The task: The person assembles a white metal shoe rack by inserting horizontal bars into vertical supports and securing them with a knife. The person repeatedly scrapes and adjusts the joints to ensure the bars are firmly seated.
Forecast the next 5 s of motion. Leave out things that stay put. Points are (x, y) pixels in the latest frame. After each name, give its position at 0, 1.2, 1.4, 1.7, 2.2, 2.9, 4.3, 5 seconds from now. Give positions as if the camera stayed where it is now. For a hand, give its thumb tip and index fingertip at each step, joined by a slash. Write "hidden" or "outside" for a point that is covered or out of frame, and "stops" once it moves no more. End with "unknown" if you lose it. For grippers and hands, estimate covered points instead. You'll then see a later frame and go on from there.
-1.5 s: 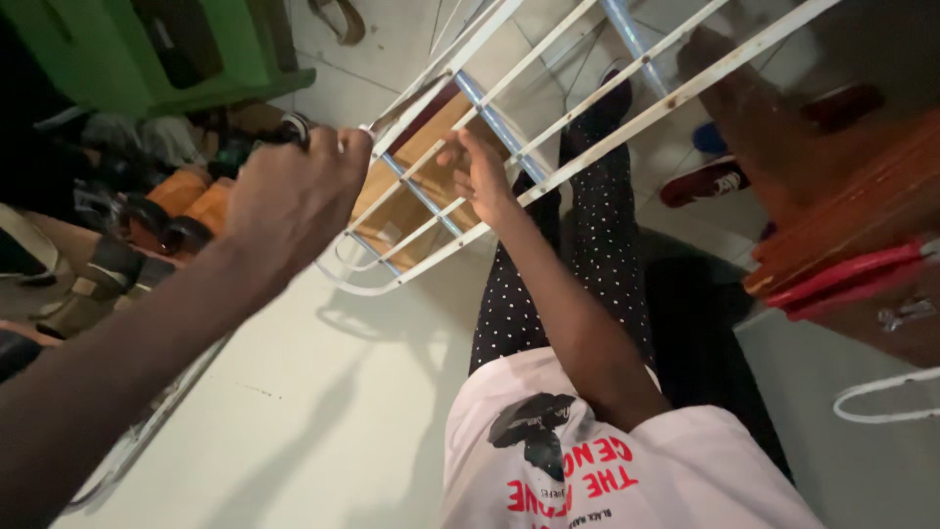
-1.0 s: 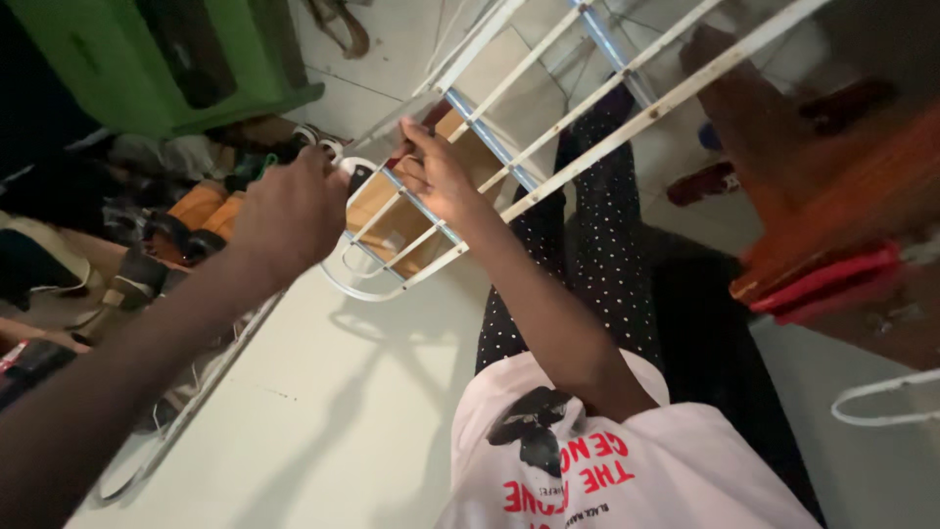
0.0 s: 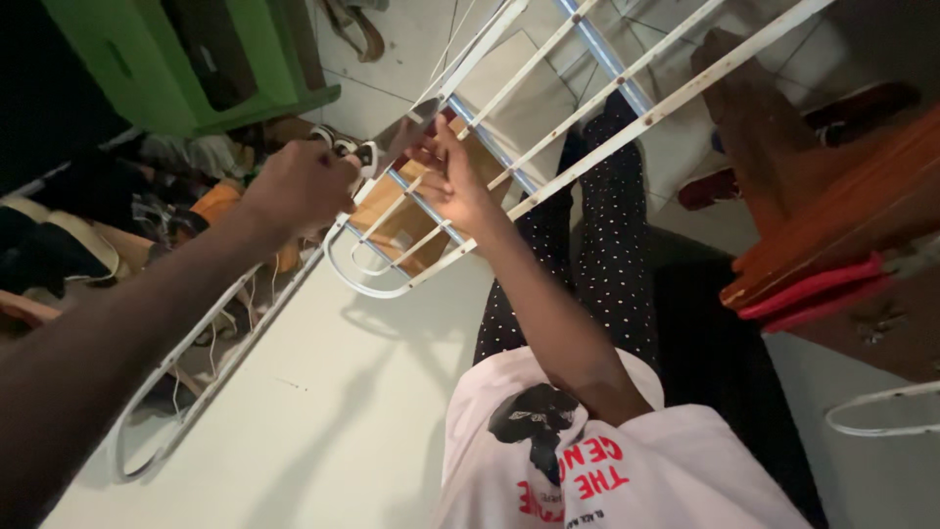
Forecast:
kitchen knife with black and white handle: (385, 147) (382, 139) (381, 128) (390, 120) (395, 113) (398, 100) (410, 122) (397, 125)
left hand: (360, 164)/(343, 193) (349, 164)/(333, 149) (353, 162)/(335, 159) (363, 158)/(352, 131) (365, 146)/(343, 150) (346, 146)/(340, 128) (385, 157)/(352, 133) (380, 147)/(363, 139)
right hand: (444, 121)/(429, 141) (429, 101)/(406, 107) (433, 102)/(424, 122) (427, 95)/(431, 125) (455, 115)/(426, 127) (446, 87)/(419, 114) (433, 102)/(424, 121) (410, 126)/(396, 146)

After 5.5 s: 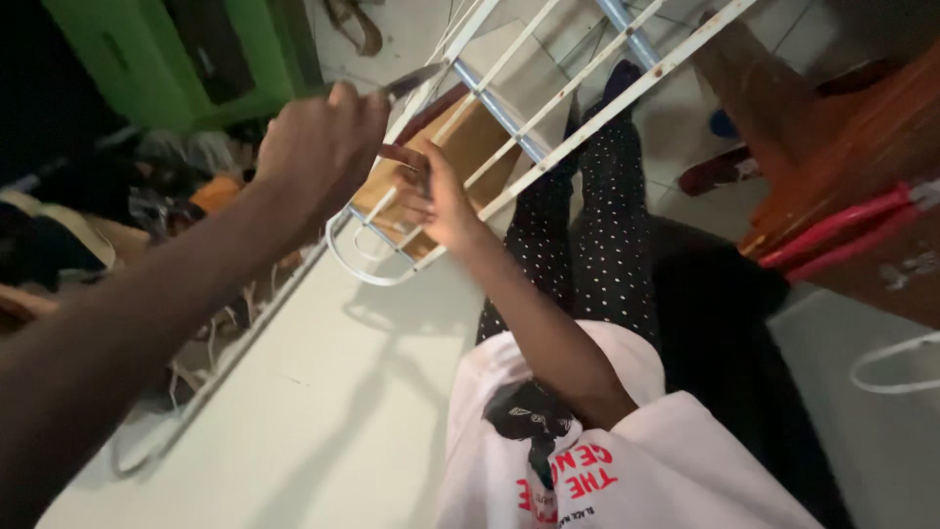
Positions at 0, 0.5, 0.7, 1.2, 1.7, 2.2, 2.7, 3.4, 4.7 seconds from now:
kitchen knife with black and white handle: (397, 91) (420, 133) (443, 126) (372, 95) (379, 100) (384, 84) (348, 84) (353, 98) (340, 79)
left hand: (353, 143)/(350, 120) (388, 99)/(388, 114) (447, 102)/(472, 106) (457, 97)/(491, 83) (423, 104)/(470, 100) (431, 29)/(453, 48) (429, 100)/(466, 70) (442, 22)/(455, 27) (477, 60)/(492, 49)
right hand: (424, 144)/(396, 164) (392, 199)/(417, 167) (397, 163)/(431, 140) (382, 95)/(402, 73) (395, 90)/(389, 88) (378, 81)/(409, 56) (352, 67)/(352, 47) (346, 90)/(388, 81) (336, 50)/(340, 33)

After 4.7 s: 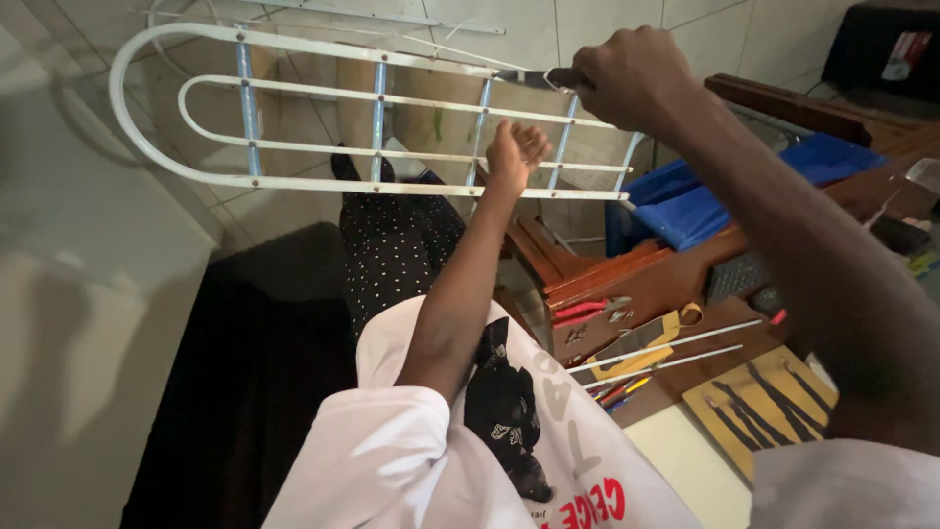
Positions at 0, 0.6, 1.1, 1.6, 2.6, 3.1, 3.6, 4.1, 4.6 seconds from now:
kitchen knife with black and white handle: (540, 79) (570, 111) (544, 237) (548, 267) (558, 263) (575, 266) (579, 261) (592, 255) (605, 280)
left hand: (506, 119)/(521, 126) (535, 179)/(560, 204) (506, 279)/(488, 275) (524, 295)/(513, 278) (536, 287)/(536, 266) (554, 285)/(555, 270) (557, 281)/(558, 262) (573, 267)/(569, 256) (585, 293)/(591, 285)
right hand: (588, 86)/(591, 79) (600, 168)/(602, 155) (547, 254)/(530, 240) (534, 206)/(529, 210) (523, 203)/(520, 190) (523, 200)/(521, 189) (528, 199)/(525, 190) (529, 201)/(524, 204) (523, 198)/(517, 204)

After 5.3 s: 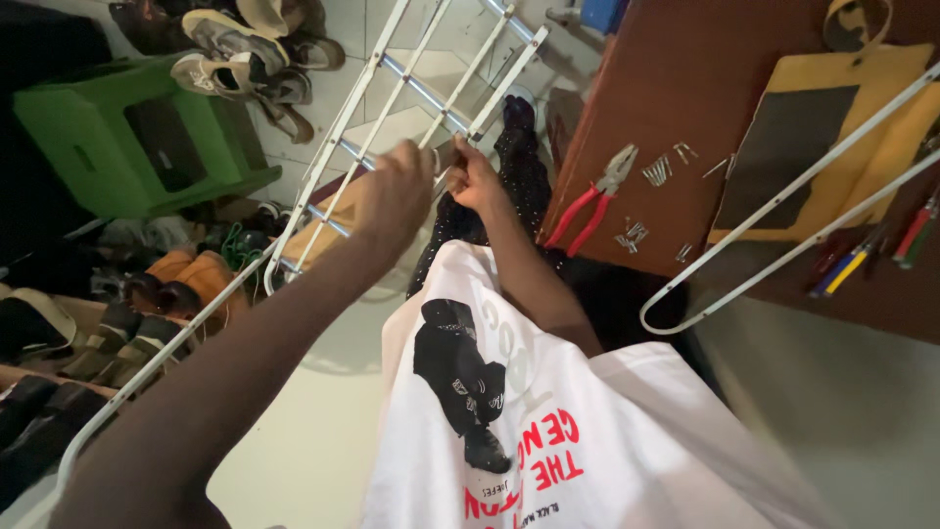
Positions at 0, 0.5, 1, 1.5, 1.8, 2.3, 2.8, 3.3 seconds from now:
kitchen knife with black and white handle: (442, 156) (427, 157) (430, 151) (434, 169) (426, 161) (427, 167) (428, 167) (396, 174)
left hand: (419, 185)/(409, 172) (411, 169)/(393, 178) (407, 176)/(399, 176) (409, 191)/(404, 183) (403, 200)/(394, 196) (401, 188)/(395, 190) (409, 186)/(397, 180) (356, 210)/(350, 194)
right hand: (460, 135)/(461, 154) (463, 136)/(460, 159) (471, 137)/(453, 156) (461, 135)/(454, 153) (462, 139)/(453, 158) (468, 141)/(455, 167) (484, 136)/(460, 157) (444, 128)/(440, 135)

